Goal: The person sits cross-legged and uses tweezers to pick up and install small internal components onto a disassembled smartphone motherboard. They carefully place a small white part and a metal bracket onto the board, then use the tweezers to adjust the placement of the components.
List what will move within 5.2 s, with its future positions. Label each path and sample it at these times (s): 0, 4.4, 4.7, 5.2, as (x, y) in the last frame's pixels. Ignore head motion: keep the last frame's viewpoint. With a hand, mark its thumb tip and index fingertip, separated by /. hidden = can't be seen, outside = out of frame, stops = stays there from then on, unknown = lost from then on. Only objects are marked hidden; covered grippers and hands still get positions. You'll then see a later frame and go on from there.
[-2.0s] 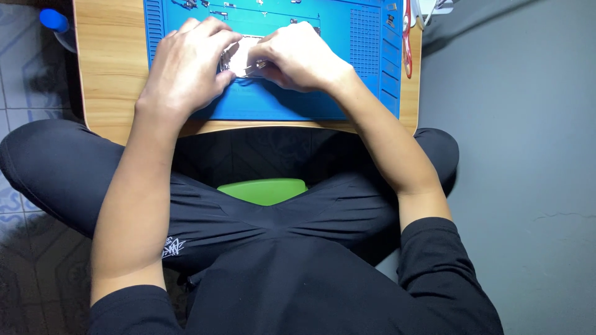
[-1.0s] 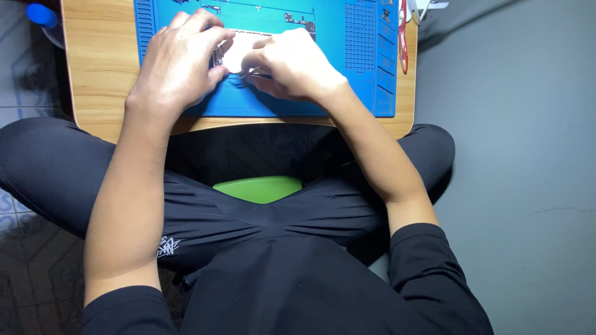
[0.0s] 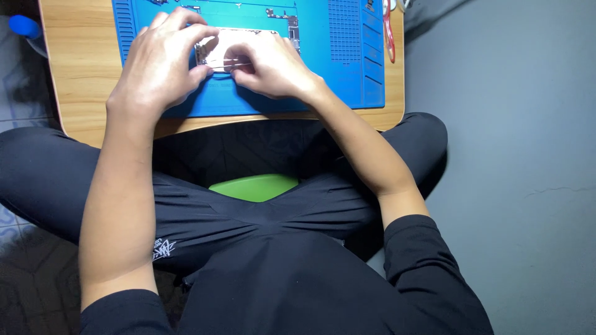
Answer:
metal tweezers: (238, 63) (301, 51) (297, 57) (296, 60)
right hand: (239, 70)/(231, 62) (293, 51)/(288, 43) (281, 52)/(276, 37) (273, 56)/(273, 45)

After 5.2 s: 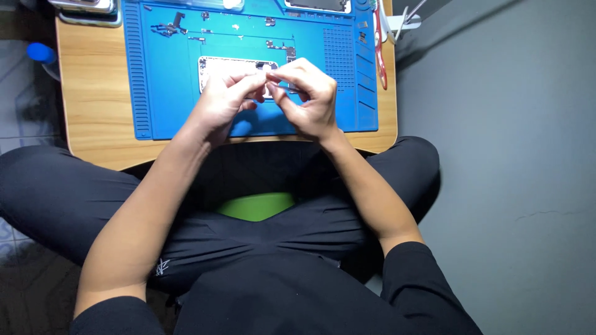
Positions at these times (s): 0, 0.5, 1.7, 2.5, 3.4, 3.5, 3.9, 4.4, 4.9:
metal tweezers: (291, 89) (290, 91) (288, 94) (285, 92) (274, 91) (274, 90) (258, 82) (250, 75) (233, 85)
tiny metal bracket: (267, 74) (265, 78) (268, 85) (267, 82) (254, 78) (253, 78) (236, 74) hidden hidden
left hand: (264, 78)/(270, 85) (264, 80)/(266, 93) (266, 84)/(270, 89) (267, 80)/(266, 78) (251, 76)/(249, 78) (249, 77)/(247, 78) (234, 76)/(232, 76) (210, 93)/(202, 66) (209, 93)/(201, 61)
right hand: (269, 85)/(269, 76) (267, 89)/(267, 76) (274, 86)/(273, 85) (271, 85)/(273, 86) (257, 84)/(256, 82) (257, 85)/(254, 81) (244, 80)/(243, 78) (243, 80)/(238, 75) (227, 89)/(226, 86)

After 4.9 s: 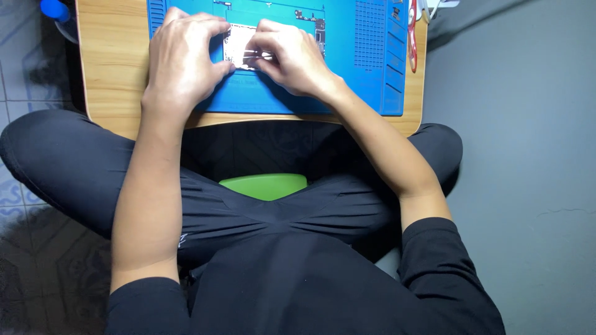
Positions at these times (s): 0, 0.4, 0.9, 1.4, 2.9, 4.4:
metal tweezers: (258, 55) (255, 57) (256, 60) (256, 64) (255, 64) (266, 65)
right hand: (252, 58)/(251, 55) (255, 60)/(249, 59) (255, 65)/(248, 64) (256, 69)/(256, 64) (248, 69)/(253, 62) (268, 74)/(260, 63)

